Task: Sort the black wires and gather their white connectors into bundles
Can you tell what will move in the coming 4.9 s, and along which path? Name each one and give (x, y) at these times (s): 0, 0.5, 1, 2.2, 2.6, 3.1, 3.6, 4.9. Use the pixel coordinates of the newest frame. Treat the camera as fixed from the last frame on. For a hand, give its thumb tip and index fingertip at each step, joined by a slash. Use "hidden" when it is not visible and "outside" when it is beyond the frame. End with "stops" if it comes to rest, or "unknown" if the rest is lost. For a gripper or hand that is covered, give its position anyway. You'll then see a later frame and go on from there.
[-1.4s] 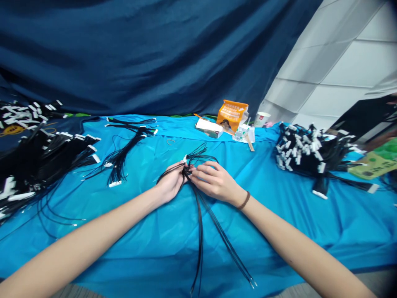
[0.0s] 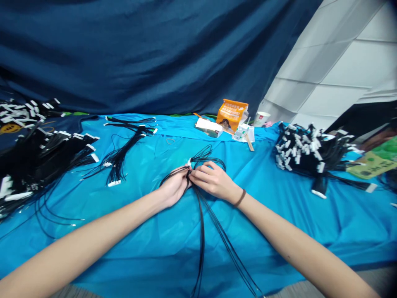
black wire bundle with white connector: (190, 175) (188, 174) (188, 173) (190, 173) (193, 176) (191, 174) (182, 167) (191, 175)
left hand: (191, 168)/(191, 169) (188, 166)/(191, 166) (188, 159)/(192, 164) (188, 161)/(192, 165) (195, 166)/(198, 170) (192, 162)/(195, 166) (180, 158)/(182, 158) (193, 165)/(193, 167)
right hand: (194, 181)/(191, 181) (219, 150)/(215, 151) (205, 166)/(205, 172) (203, 167)/(204, 175) (202, 170)/(202, 175) (200, 170)/(198, 168) (209, 163)/(212, 163) (199, 180)/(193, 180)

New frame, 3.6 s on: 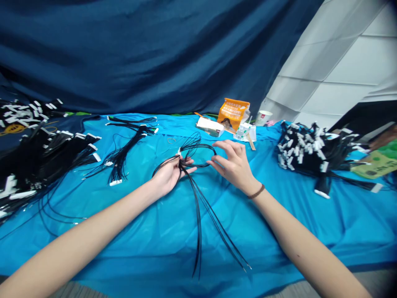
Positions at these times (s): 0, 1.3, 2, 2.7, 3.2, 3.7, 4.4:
black wire bundle with white connector: (183, 166) (191, 174) stops
left hand: (181, 158)/(183, 157) (194, 165)/(194, 166) (193, 166)/(193, 164) (192, 165)/(193, 164) (191, 165)/(193, 163) (190, 162)/(192, 164) (192, 160)/(196, 165)
right hand: (210, 163)/(213, 162) (200, 179)/(194, 179) (196, 176)/(194, 174) (196, 176)/(193, 175) (199, 171)/(196, 172) (234, 147)/(231, 142) (203, 169)/(204, 175)

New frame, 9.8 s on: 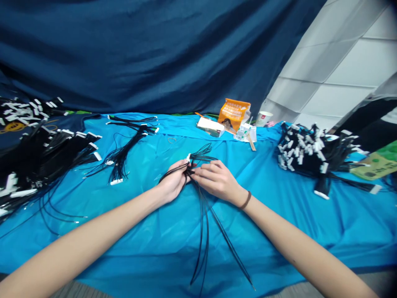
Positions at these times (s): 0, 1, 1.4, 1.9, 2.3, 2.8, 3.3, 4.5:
right hand: (198, 180)/(192, 181) (203, 169)/(204, 176) (204, 169)/(204, 176) (203, 169)/(204, 178) (202, 170)/(204, 177) (204, 168)/(201, 168) (203, 176)/(197, 174) (203, 170)/(198, 169)

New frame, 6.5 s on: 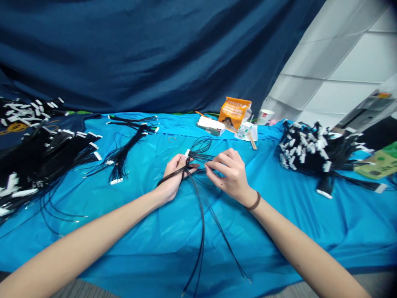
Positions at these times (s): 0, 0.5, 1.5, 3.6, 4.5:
left hand: (188, 155)/(191, 161) (190, 157)/(191, 162) (193, 165)/(195, 164) (188, 161)/(188, 161) (191, 156)/(192, 162)
right hand: (206, 167)/(206, 169) (206, 168)/(206, 169) (200, 177)/(197, 178) (224, 154)/(216, 137) (204, 167)/(206, 179)

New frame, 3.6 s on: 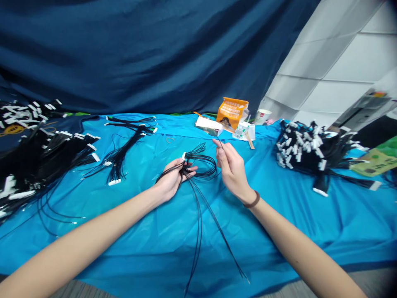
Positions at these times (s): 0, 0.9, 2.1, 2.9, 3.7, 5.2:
left hand: (186, 161)/(186, 162) (188, 157)/(190, 163) (192, 162)/(196, 167) (179, 155)/(180, 156) (184, 161)/(185, 161) (191, 166)/(192, 165)
right hand: (221, 154)/(212, 137) (201, 167)/(203, 179) (199, 171)/(201, 177) (205, 170)/(203, 166) (198, 182)/(190, 182) (197, 180)/(191, 178)

